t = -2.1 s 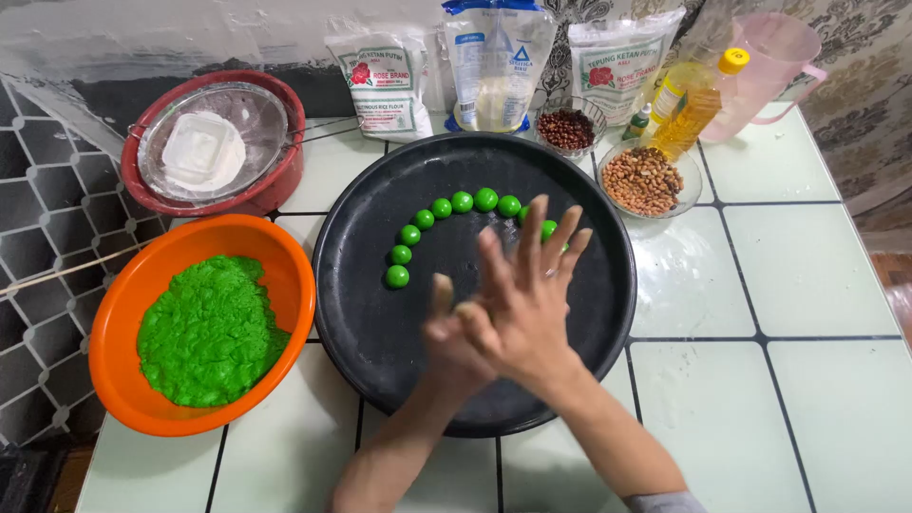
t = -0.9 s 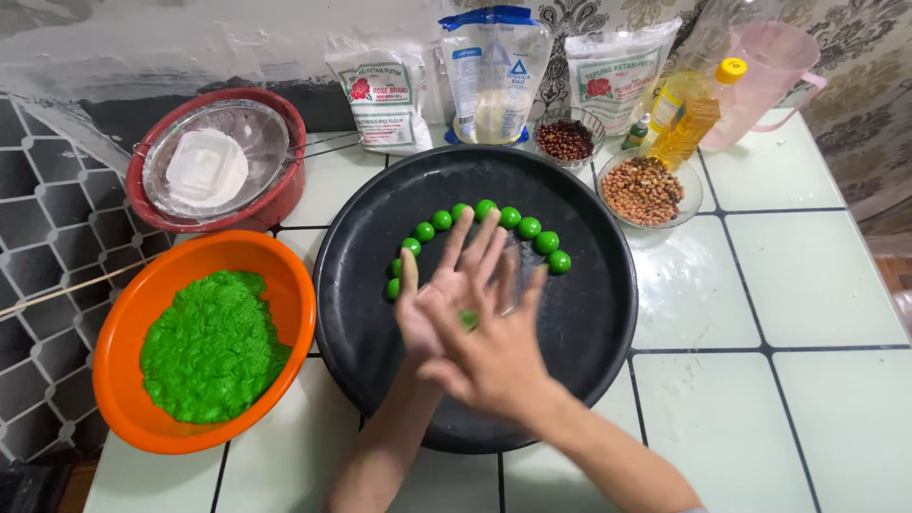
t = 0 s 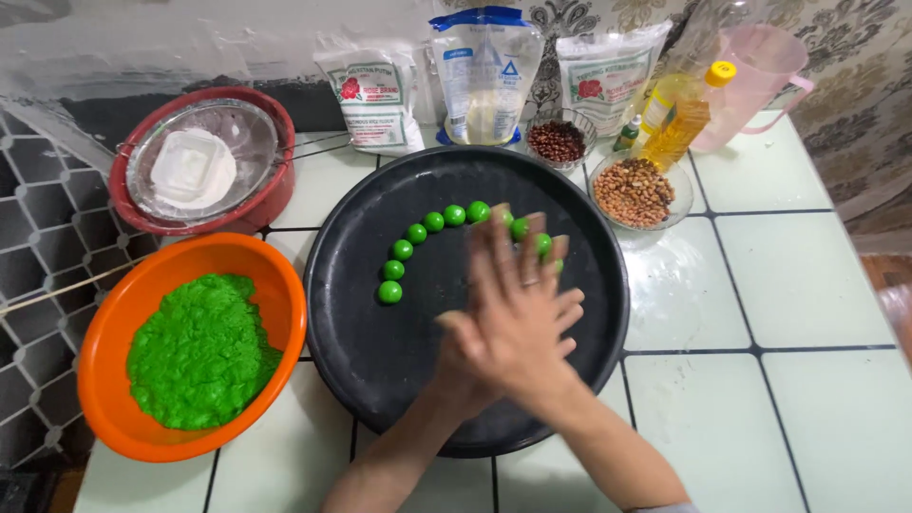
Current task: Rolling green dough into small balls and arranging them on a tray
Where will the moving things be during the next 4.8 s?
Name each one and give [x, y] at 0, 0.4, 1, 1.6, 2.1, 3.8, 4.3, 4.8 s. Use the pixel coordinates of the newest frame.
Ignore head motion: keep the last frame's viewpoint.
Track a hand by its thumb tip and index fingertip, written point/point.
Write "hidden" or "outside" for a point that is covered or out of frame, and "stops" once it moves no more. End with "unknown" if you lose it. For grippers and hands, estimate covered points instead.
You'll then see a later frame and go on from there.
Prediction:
left hand: [432, 278]/[478, 254] [454, 310]/[491, 292] [393, 271]/[467, 230] [391, 275]/[453, 231] [382, 315]/[431, 266] [378, 304]/[424, 258] [450, 341]/[445, 313] [378, 272]/[453, 242]
right hand: [427, 332]/[456, 242] [436, 326]/[458, 241] [422, 359]/[436, 287] [394, 362]/[387, 294] [420, 331]/[436, 255] [415, 340]/[424, 255] [397, 371]/[401, 278] [406, 349]/[421, 270]

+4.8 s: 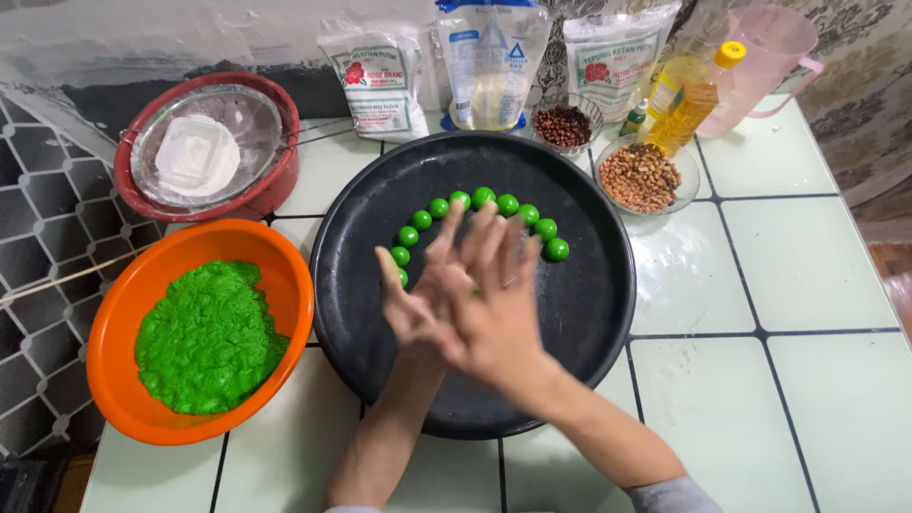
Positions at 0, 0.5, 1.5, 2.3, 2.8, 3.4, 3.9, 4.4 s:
green dough ball: hidden hidden hidden hidden [462, 316] [469, 325] [475, 310] [522, 314]
left hand: [391, 254]/[465, 223] [381, 242]/[461, 203] [383, 252]/[437, 243] [386, 251]/[466, 216] [404, 251]/[470, 210] [397, 267]/[462, 233] [420, 285]/[465, 196] [494, 349]/[528, 237]
right hand: [421, 327]/[436, 249] [404, 341]/[406, 258] [396, 382]/[381, 313] [423, 330]/[426, 251] [406, 383]/[401, 310] [436, 334]/[442, 264] [456, 345]/[473, 257] [586, 257]/[562, 189]

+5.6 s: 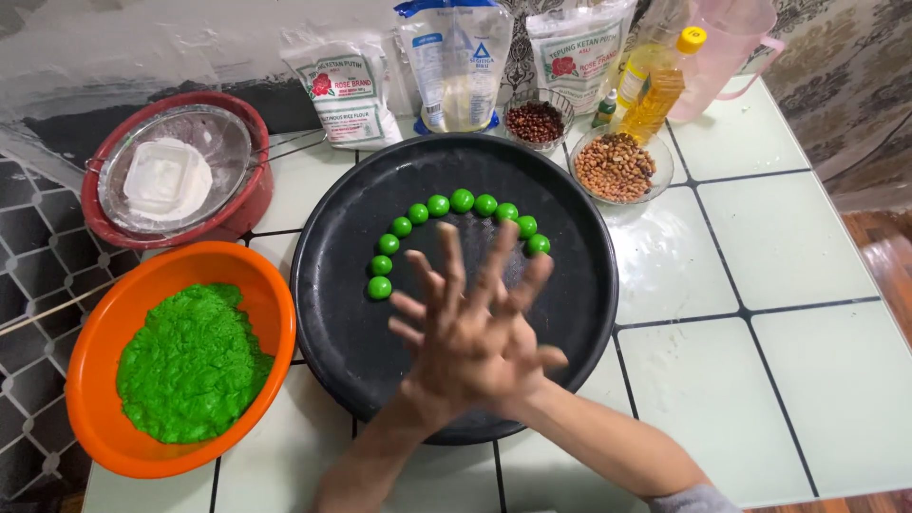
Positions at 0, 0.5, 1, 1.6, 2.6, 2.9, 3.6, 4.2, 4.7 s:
green dough ball: hidden [508, 302] [476, 314] hidden [447, 337] [432, 329] [440, 303] [369, 315] [382, 311]
left hand: [554, 367]/[544, 265] [515, 315]/[513, 243] [363, 269]/[440, 212] [367, 276]/[447, 235] [401, 284]/[456, 239] [382, 271]/[458, 229] [459, 319]/[453, 285] [380, 316]/[371, 294] [390, 328]/[367, 300]
right hand: [546, 260]/[476, 234] [589, 261]/[542, 200] [438, 342]/[443, 262] [421, 346]/[428, 269] [375, 392]/[362, 339] [387, 366]/[386, 296] [547, 234]/[577, 174] [516, 246]/[538, 185] [509, 253]/[528, 192]

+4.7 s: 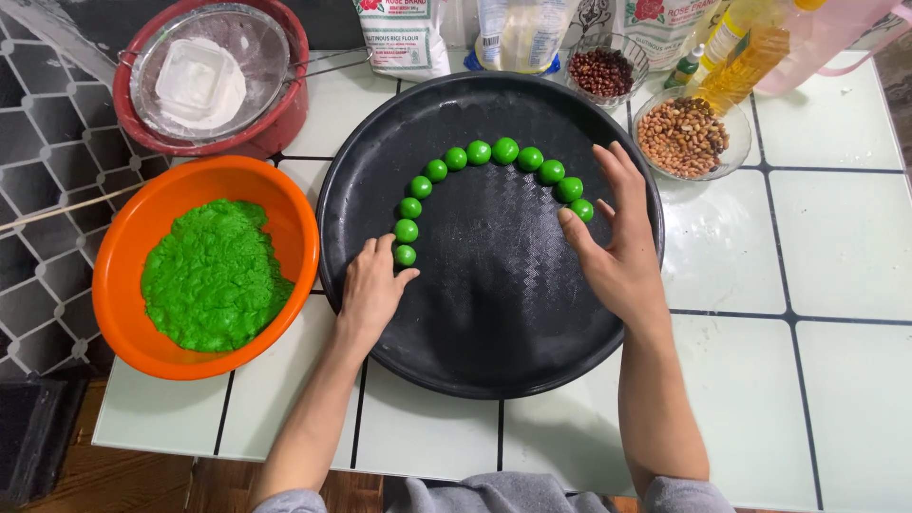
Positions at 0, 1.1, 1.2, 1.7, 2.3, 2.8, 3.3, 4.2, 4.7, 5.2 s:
left hand: [414, 273]/[394, 241] [409, 281]/[391, 265] [408, 278]/[393, 264] [362, 280]/[359, 276] [282, 297]/[269, 254] [231, 252]/[239, 256] [215, 281]/[226, 267] [171, 292]/[141, 277] [250, 279]/[210, 252] [223, 263]/[208, 236]
right hand: [560, 212]/[595, 146] [470, 268]/[460, 247] [471, 272]/[466, 258] [421, 287]/[426, 290] [279, 237]/[273, 237] [286, 238]/[262, 228] [262, 270]/[228, 232] [244, 293]/[211, 267] [220, 244]/[198, 228] [226, 254]/[218, 241]

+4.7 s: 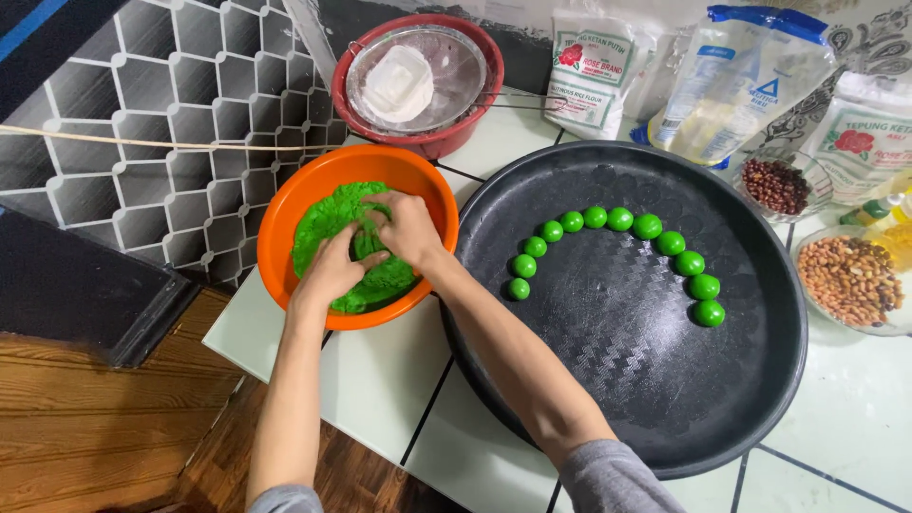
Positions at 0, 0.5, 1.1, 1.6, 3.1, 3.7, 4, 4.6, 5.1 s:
lumpy piece of green dough: hidden [376, 229] [390, 227] [411, 234] [618, 229] [664, 252] [692, 278] [711, 268] [682, 267]
left hand: [386, 260]/[362, 224] [375, 238]/[375, 213] [386, 232]/[386, 218] [396, 231]/[398, 221] [621, 233]/[641, 214] [580, 221]/[670, 218] [589, 208]/[656, 210] [654, 246]/[672, 228] [677, 263]/[688, 229]
right hand: [373, 221]/[361, 202] [378, 232]/[375, 219] [397, 224]/[396, 215] [403, 240]/[403, 220] [786, 270]/[707, 224] [649, 274]/[689, 224] [696, 277]/[679, 264] [703, 262]/[691, 236] [674, 282]/[710, 224]

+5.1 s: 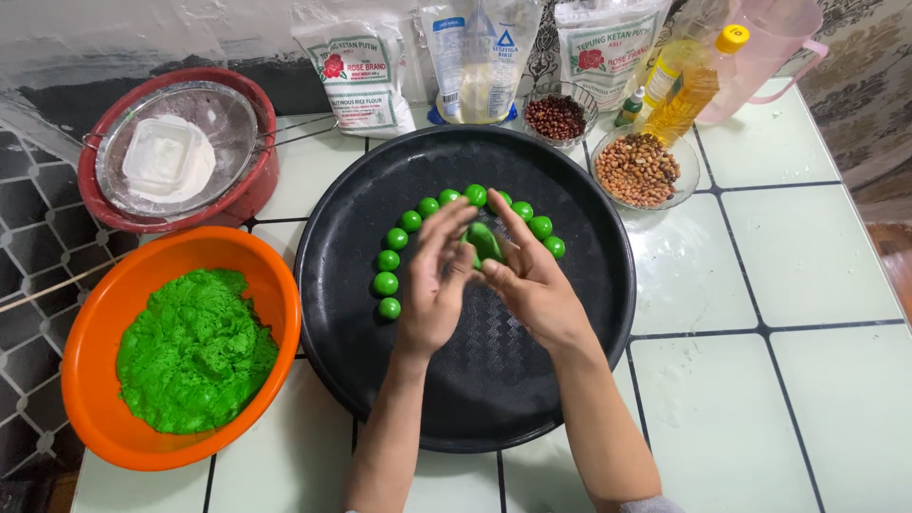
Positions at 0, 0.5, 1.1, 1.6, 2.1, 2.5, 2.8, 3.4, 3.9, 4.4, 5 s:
lumpy piece of green dough: [482, 244] [474, 261] [423, 236] [495, 229] [529, 215] [507, 231] [509, 233] [502, 224] [489, 235] [486, 235] [460, 261]
left hand: [470, 246]/[470, 208] [494, 277]/[492, 230] [415, 234]/[442, 220] [447, 294]/[491, 201] [311, 288]/[297, 253] [256, 351]/[248, 321] [230, 346]/[236, 331] [219, 333]/[217, 320] [219, 365]/[233, 349] [232, 336]/[225, 350] [452, 262]/[446, 244]
right hand: [483, 259]/[490, 192] [524, 243]/[484, 199] [507, 246]/[487, 211] [486, 244]/[483, 205] [531, 235]/[532, 194] [537, 228]/[514, 201] [534, 231]/[514, 206] [513, 246]/[515, 196] [491, 255]/[493, 211] [491, 252]/[488, 212] [451, 282]/[453, 236]

